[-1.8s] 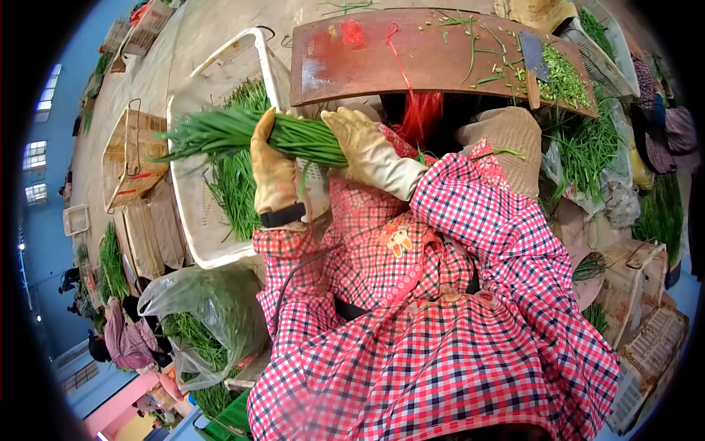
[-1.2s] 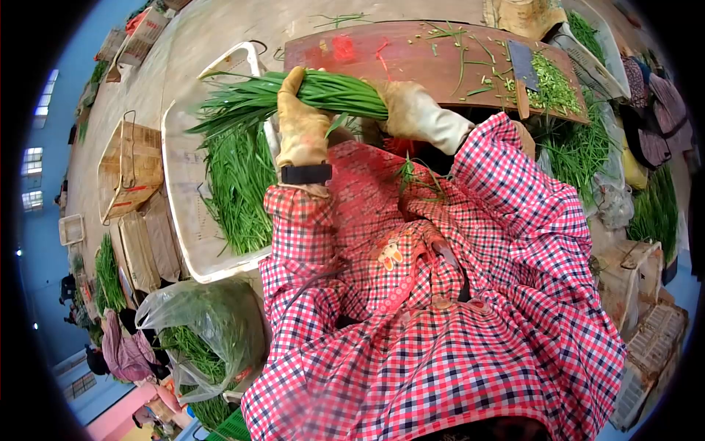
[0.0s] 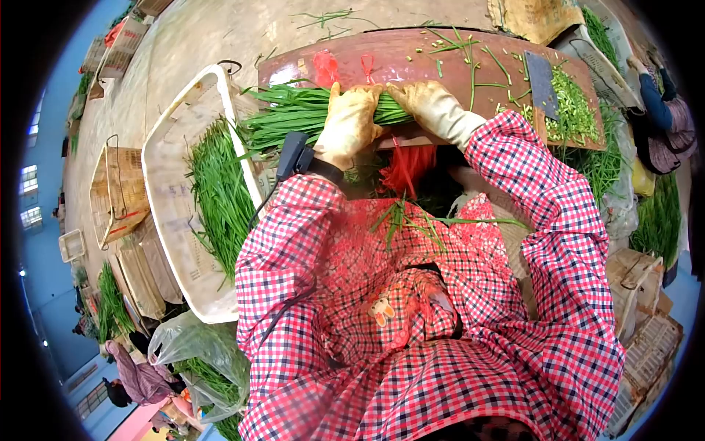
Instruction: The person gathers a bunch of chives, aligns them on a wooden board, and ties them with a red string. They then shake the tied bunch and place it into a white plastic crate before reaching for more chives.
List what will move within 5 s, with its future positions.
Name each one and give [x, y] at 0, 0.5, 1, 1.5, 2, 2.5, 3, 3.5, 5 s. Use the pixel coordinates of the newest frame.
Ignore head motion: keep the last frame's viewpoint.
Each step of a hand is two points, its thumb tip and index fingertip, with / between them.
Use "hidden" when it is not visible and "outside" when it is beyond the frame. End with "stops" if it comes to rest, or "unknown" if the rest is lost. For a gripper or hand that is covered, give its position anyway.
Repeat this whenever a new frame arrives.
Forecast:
bunch of green chives: [319, 110] [337, 79] [328, 92] [345, 93] [344, 93] [342, 94] [344, 95] [344, 97] [317, 97]
left hand: [382, 127]/[379, 87] [379, 90]/[380, 70] [381, 111]/[379, 66] [382, 103]/[377, 75] [383, 105]/[378, 71] [381, 112]/[380, 63] [377, 113]/[389, 62] [382, 111]/[391, 64] [308, 130]/[296, 96]
right hand: [411, 107]/[389, 81] [420, 83]/[399, 58] [409, 83]/[388, 63] [456, 75]/[456, 49] [431, 64]/[429, 48] [410, 66]/[408, 65] [418, 66]/[418, 61] [419, 62]/[419, 59] [427, 94]/[399, 62]

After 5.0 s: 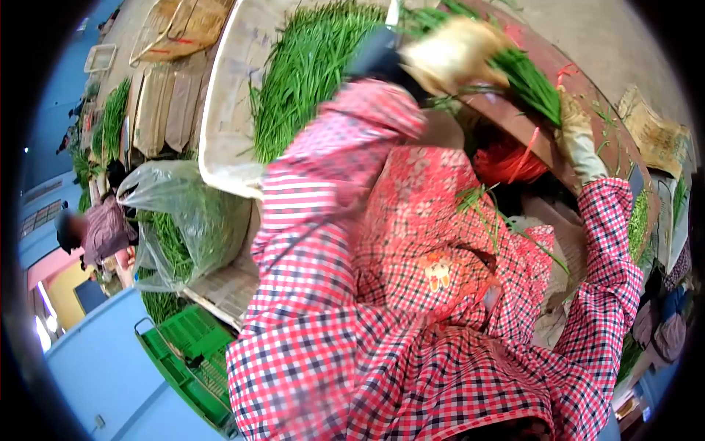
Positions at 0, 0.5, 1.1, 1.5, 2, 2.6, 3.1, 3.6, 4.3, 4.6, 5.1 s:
bunch of green chives: [496, 57] [497, 57] [496, 60] [500, 63] [509, 69] [510, 70] [513, 69] [512, 71] [484, 66] stops
left hand: [499, 77]/[503, 45] [297, 149]/[316, 138] [345, 135]/[335, 136] [383, 143]/[344, 132] [339, 154]/[342, 153] [366, 166]/[353, 156] [373, 160]/[342, 154] [362, 168]/[339, 163] [359, 162]/[342, 160] [337, 153]/[348, 154] [313, 150]/[323, 152]
right hand: [561, 124]/[562, 87] [565, 128]/[574, 97] [570, 135]/[578, 100] [567, 136]/[578, 100] [564, 134]/[576, 100] [566, 135]/[577, 100] [566, 136]/[578, 101] [564, 132]/[574, 98] [586, 129]/[587, 90] [354, 93]/[362, 86] [354, 151]/[354, 142]

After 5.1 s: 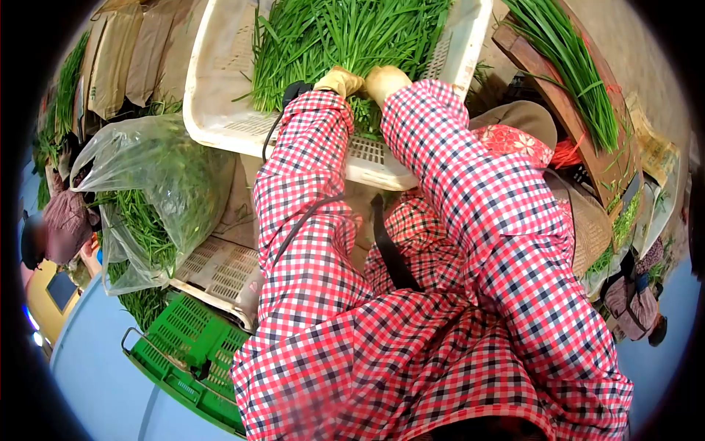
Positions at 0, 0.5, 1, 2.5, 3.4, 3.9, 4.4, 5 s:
bunch of green chives: [363, 50] [373, 53] [388, 48] [382, 45] [391, 45] [390, 44] [386, 49] [388, 41]
left hand: [332, 94]/[345, 97] [338, 92]/[375, 75] [392, 58]/[381, 77] [379, 76]/[371, 68] [362, 111]/[372, 88] [355, 66]/[359, 83] [375, 73]/[379, 80] [382, 105]/[361, 92]
right hand: [382, 100]/[378, 89] [378, 64]/[374, 73] [362, 97]/[382, 99] [371, 91]/[378, 86] [393, 88]/[374, 81] [406, 87]/[381, 80] [397, 84]/[376, 75] [408, 91]/[382, 75]

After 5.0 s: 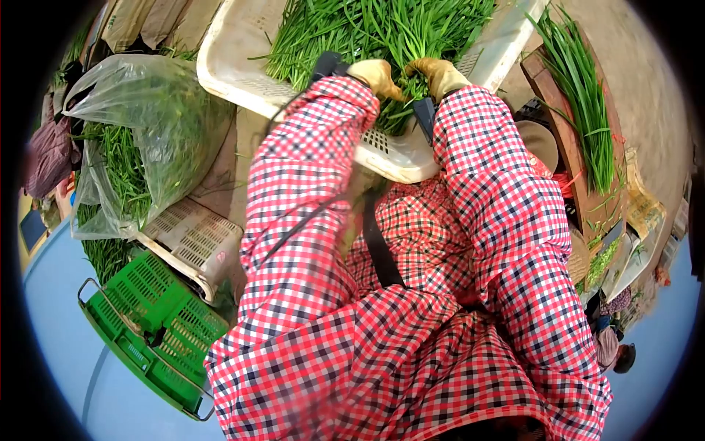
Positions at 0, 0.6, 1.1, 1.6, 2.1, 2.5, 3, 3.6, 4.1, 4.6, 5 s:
bunch of green chives: [419, 42] [445, 10] [495, 13] [523, 42] [597, 73] [650, 176] [651, 189] [625, 210] [619, 207] [611, 225] [605, 208]
thin chive flower stalks: hidden hidden hidden hidden hidden hidden hidden hidden [685, 161] [689, 210] [663, 341]
left hand: [397, 100]/[377, 83] [397, 94]/[378, 79] [393, 53]/[382, 55] [524, 95]/[540, 101] [599, 169]/[605, 160] [610, 237]/[623, 239] [607, 227]/[617, 217] [582, 230]/[594, 221] [580, 228]/[590, 228] [577, 239]/[589, 234] [568, 211]/[577, 204]
right hand: [425, 93]/[403, 72] [446, 48]/[436, 43] [489, 50]/[485, 56] [524, 123]/[532, 100] [560, 167]/[604, 155] [564, 235]/[605, 245] [495, 321]/[505, 302] unknown

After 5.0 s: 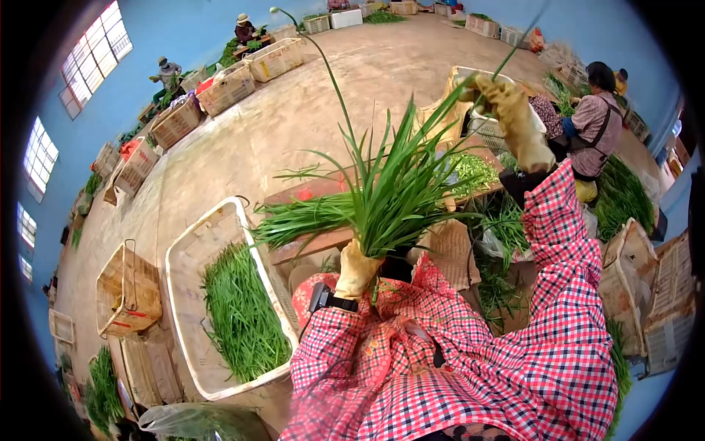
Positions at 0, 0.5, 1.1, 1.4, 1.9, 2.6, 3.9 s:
bunch of green chives: [388, 204] [391, 210] [395, 214] [397, 223] [426, 232] [406, 228] [382, 187]
thin chive flower stalks: [485, 83] [384, 97] [396, 87] [386, 133] [488, 155] [535, 231] hidden
left hand: [384, 247]/[380, 237] [387, 244]/[376, 235] [387, 243]/[379, 235] [380, 248]/[376, 238] [396, 248]/[386, 239] [375, 252]/[373, 242] [387, 232]/[381, 223]
right hand: [480, 76]/[469, 85] [363, 150]/[358, 155] [384, 150]/[369, 168] [388, 166]/[390, 185] [471, 156]/[456, 172] [545, 215]/[535, 227] [510, 144]/[497, 122]

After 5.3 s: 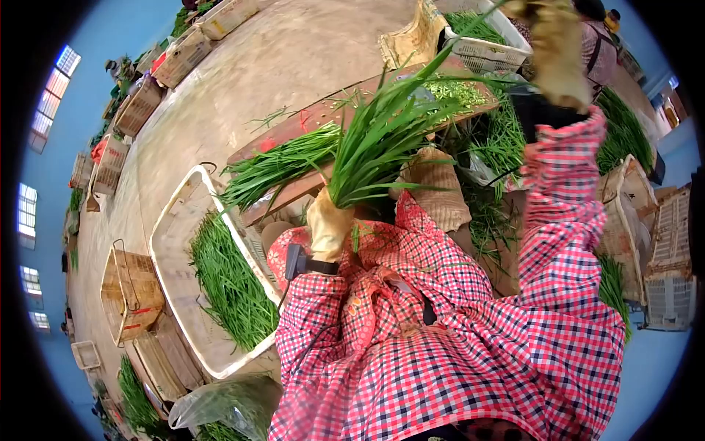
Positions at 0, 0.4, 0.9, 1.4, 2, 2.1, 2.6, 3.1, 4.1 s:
bunch of green chives: [369, 149] [349, 135] [337, 131] [351, 140] [339, 138] [346, 137] [377, 164] [376, 182] [404, 193]
loose chive leaves: [468, 33] [568, 66] hidden hidden hidden hidden hidden hidden hidden
left hand: [354, 195]/[344, 187] [350, 189]/[339, 180] [352, 189]/[347, 175] [359, 209]/[358, 198] [358, 199]/[359, 190] [362, 200]/[362, 187] [379, 245]/[382, 227] [389, 266]/[392, 254] [391, 285]/[398, 273]
right hand: outside [624, 65]/[614, 51] [411, 121]/[385, 97] [487, 55]/[485, 52] [414, 196]/[414, 162] [394, 189]/[384, 162] [405, 153]/[368, 147] [393, 158]/[353, 157] [413, 183]/[379, 151]

